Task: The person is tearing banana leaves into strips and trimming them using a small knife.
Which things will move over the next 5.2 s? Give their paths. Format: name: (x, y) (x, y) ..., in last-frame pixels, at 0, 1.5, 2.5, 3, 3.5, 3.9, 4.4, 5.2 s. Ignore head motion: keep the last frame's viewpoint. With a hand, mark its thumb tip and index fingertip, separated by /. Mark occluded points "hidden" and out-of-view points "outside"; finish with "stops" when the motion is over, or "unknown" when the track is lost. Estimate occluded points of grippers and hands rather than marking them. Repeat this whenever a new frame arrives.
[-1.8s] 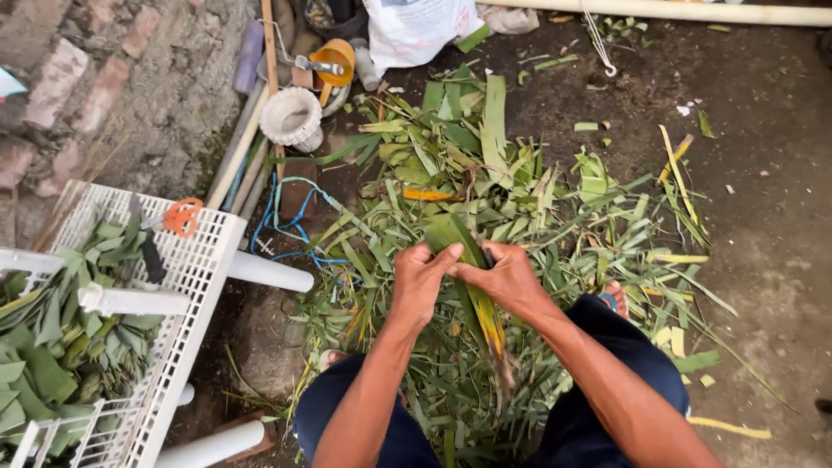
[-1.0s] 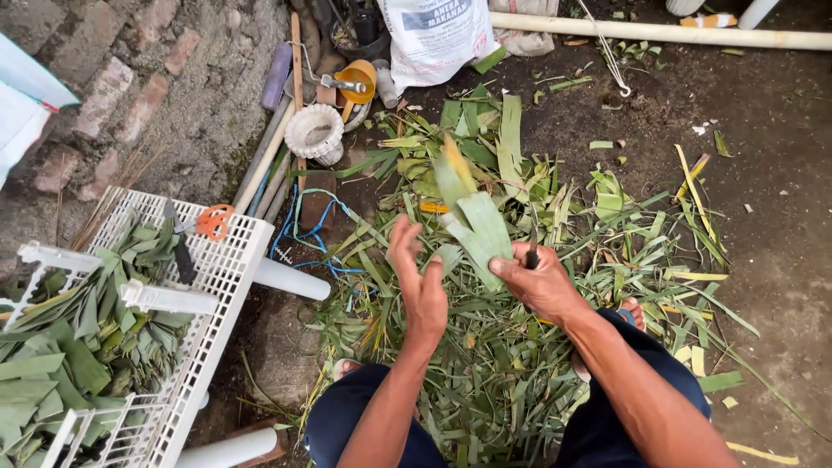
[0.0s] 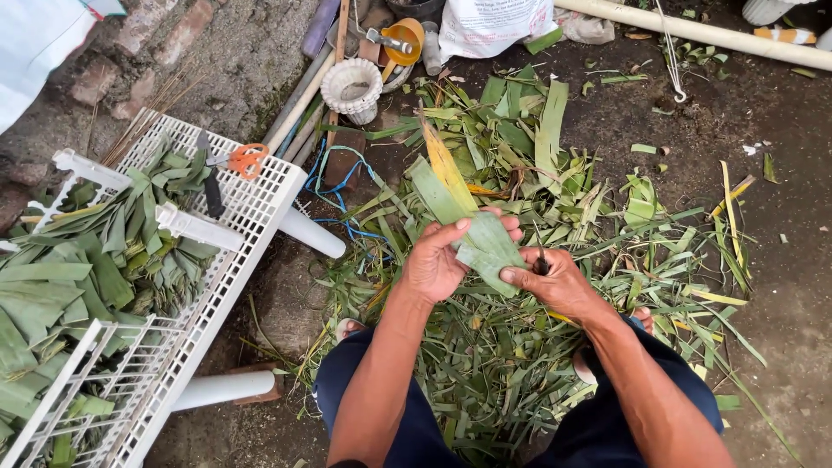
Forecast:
small black-handled knife: (539, 257) (514, 246) (516, 249) (523, 245) (531, 238) (513, 260) stops
bunch of green and yellow banana leaf pieces: (468, 221) (450, 206) (426, 200) (430, 191) (443, 221) (434, 223) (439, 233) (425, 198)
left hand: (472, 226)/(500, 210) (478, 214)/(484, 195) (477, 220)/(475, 219) (490, 223)/(486, 233) (438, 197)/(443, 192) (431, 195)/(442, 197) (428, 195)/(443, 201) (446, 202)/(462, 209)
right hand: (509, 278)/(510, 279) (481, 254)/(484, 264) (489, 274)/(483, 249) (486, 263)/(489, 234) (487, 251)/(502, 224) (475, 264)/(485, 243) (469, 276)/(472, 249) (473, 270)/(486, 243)

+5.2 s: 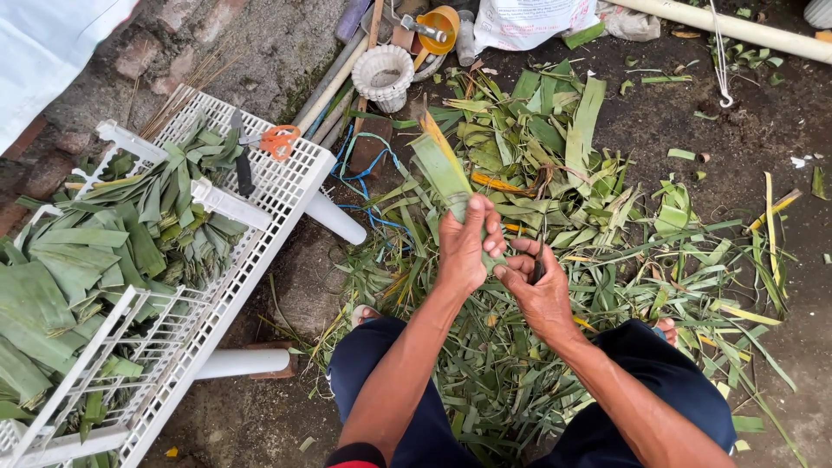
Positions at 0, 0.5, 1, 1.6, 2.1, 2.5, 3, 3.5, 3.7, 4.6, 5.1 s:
small black-handled knife: (538, 263) (529, 270) (551, 295) (550, 296) (552, 295) (538, 276) (516, 263) (555, 282) (682, 205) (563, 252) (546, 247)
bunch of green and yellow banana leaf pieces: (455, 192) (479, 204) (536, 257) (545, 263) (546, 265) (530, 275) (511, 301) (520, 295) (522, 327) (501, 244) (508, 262)
left hand: (477, 198)/(492, 205) (501, 216)/(509, 229) (527, 274)/(530, 301) (528, 287)/(528, 313) (529, 288)/(527, 311) (510, 256)/(530, 307) (533, 283)/(514, 292) (528, 295)/(517, 301) (527, 332)/(511, 350) (475, 205)/(526, 216) (479, 219)/(538, 245)
right hand: (499, 269)/(514, 242) (491, 285)/(505, 257) (560, 288)/(530, 297) (553, 286)/(537, 276) (556, 288)/(536, 273) (552, 287)/(536, 266) (544, 288)/(520, 253) (554, 289)/(556, 240) (665, 238)/(689, 195) (524, 255)/(529, 229) (516, 274)/(524, 221)

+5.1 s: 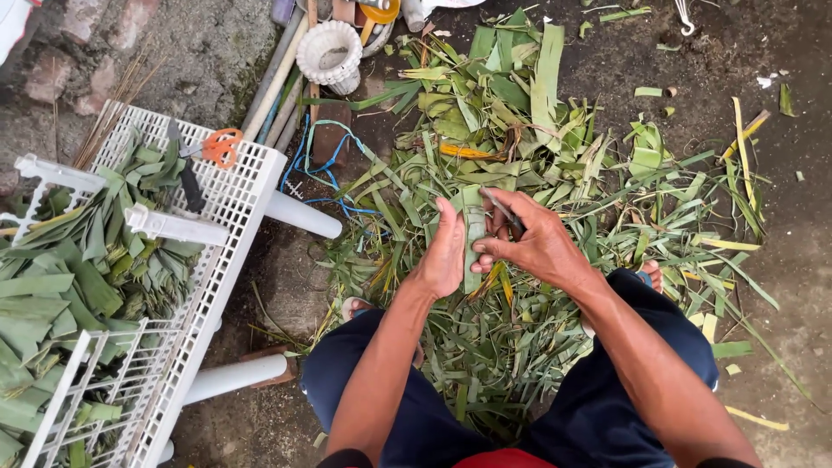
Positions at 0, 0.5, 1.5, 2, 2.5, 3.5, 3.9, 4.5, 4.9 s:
small black-handled knife: (507, 216) (511, 210) (513, 211) (545, 231) (553, 196) (597, 181) (605, 222) (589, 238) (543, 254)
bunch of green and yellow banana leaf pieces: (472, 237) (472, 238) (484, 235) (65, 340) outside hidden hidden hidden hidden
left hand: (436, 197)/(502, 213) (441, 196)/(511, 210) (484, 251)/(495, 247) (95, 340)/(99, 322) outside (410, 200)/(397, 178) (379, 211)/(371, 197) (337, 242)/(330, 232) (389, 237)/(384, 238)
right hand: (481, 247)/(481, 192) (476, 249)/(476, 203) (489, 242)/(499, 203) (518, 240)/(527, 205) (536, 200)/(537, 179) (603, 174)/(581, 168) (607, 192)/(588, 184) (589, 235)/(588, 228) (550, 263)/(550, 265)

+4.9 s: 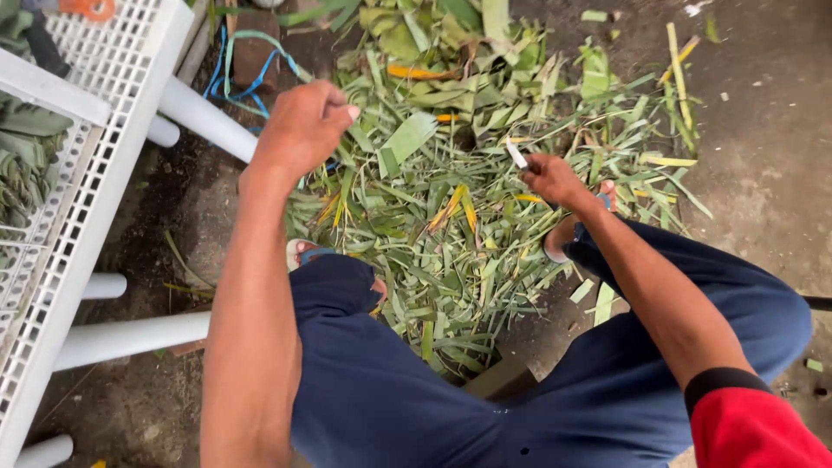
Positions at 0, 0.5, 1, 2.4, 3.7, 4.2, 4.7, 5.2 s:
small black-handled knife: (519, 157) hidden hidden (512, 210) stops
broad pale green banana leaf piece: (408, 138) (408, 138) (408, 138) outside outside (472, 20) (438, 24) (471, 4)
left hand: (352, 107)/(345, 113) (303, 93)/(306, 85) (267, 88)/(274, 97) (379, 90)/(377, 107) (462, 63)/(457, 50) (471, 56)/(470, 39) (432, 64)/(412, 61) (446, 43)/(458, 41)
right hand: (523, 174)/(522, 177) (413, 158)/(418, 170) (419, 157)/(417, 161) (483, 36)/(483, 31) (464, 70)/(466, 62) (473, 52)/(470, 45) outside outside/(486, 24)

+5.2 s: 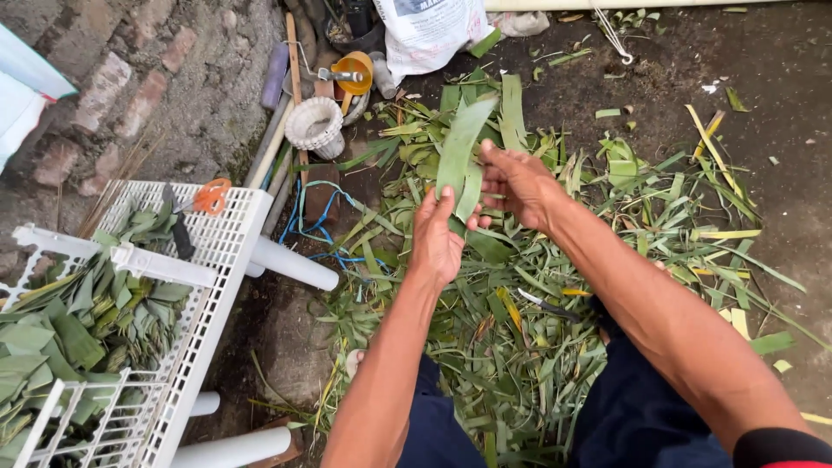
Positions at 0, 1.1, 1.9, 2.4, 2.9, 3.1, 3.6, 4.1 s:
broad pale green banana leaf piece: (462, 153) (441, 159) (487, 166) (529, 121) (484, 168) (466, 176) (478, 172) (479, 172)
left hand: (445, 184)/(456, 179) (444, 192)/(468, 198) (484, 190)/(502, 196) (493, 191)/(512, 198) (457, 194)/(460, 197) (463, 197)/(457, 195) (474, 218)/(472, 217) (477, 218)/(476, 221)
right hand: (482, 144)/(479, 160) (566, 88)/(568, 88) (492, 167)/(493, 176) (518, 151)/(527, 155) (491, 196)/(495, 194) (479, 217)/(479, 210) (487, 204)/(496, 203) (493, 209)/(503, 214)

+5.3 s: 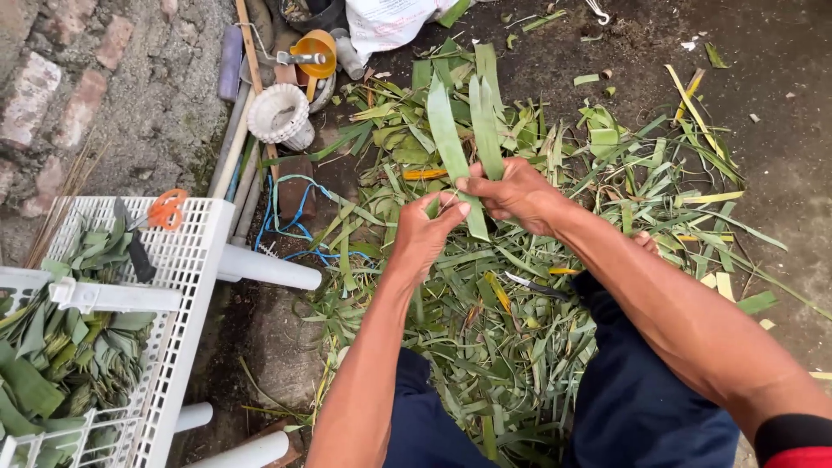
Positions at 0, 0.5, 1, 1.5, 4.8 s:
broad pale green banana leaf piece: (454, 149) (473, 154) (506, 168) (610, 118) hidden
left hand: (464, 213)/(458, 211) (441, 189)/(462, 198) (393, 181)/(420, 178) (348, 218)/(362, 222) (335, 202)/(327, 192)
right hand: (467, 186)/(467, 185) (465, 165)/(459, 181) (494, 175)/(485, 176) (585, 137)/(582, 163) (667, 231)/(655, 241)

